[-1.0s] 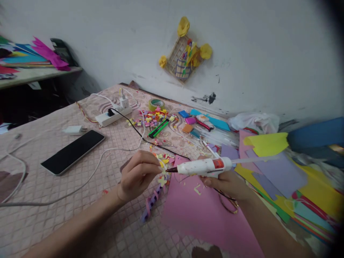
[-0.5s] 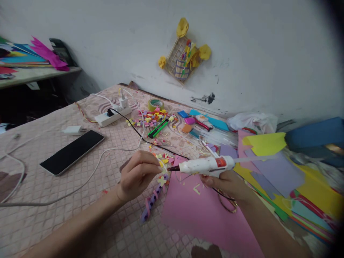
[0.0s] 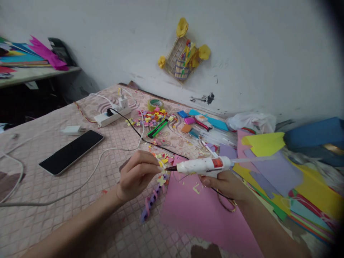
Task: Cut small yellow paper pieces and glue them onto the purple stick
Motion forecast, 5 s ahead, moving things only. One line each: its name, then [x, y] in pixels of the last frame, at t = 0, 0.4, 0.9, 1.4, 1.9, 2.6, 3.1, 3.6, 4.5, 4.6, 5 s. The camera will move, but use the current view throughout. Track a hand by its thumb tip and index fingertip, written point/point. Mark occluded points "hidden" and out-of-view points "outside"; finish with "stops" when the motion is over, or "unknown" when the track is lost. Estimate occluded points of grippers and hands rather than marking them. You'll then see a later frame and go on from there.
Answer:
white hot glue gun: [204, 166] [205, 165] [191, 146] [185, 152] [185, 153] [184, 153] [183, 156] [182, 159] stops
small yellow paper piece: [162, 169] [163, 169] [161, 165] [161, 176] [162, 178] [162, 178] [162, 178] [162, 179] hidden hidden hidden
left hand: [157, 169]/[161, 172] [157, 169]/[161, 173] [161, 163]/[159, 165] [161, 177]/[159, 178] [161, 179]/[159, 181] [160, 180]/[159, 181] [159, 180]/[159, 181] [160, 180]/[159, 181] [160, 180]/[160, 182] stops
right hand: [202, 180]/[207, 184] [201, 178]/[203, 181] [190, 153]/[190, 151] [189, 160]/[188, 152] [189, 161]/[187, 152] [189, 161]/[187, 152] [189, 163]/[187, 153] [176, 183]/[170, 177] [168, 185]/[162, 180] [169, 185]/[163, 180] [173, 185]/[165, 179]

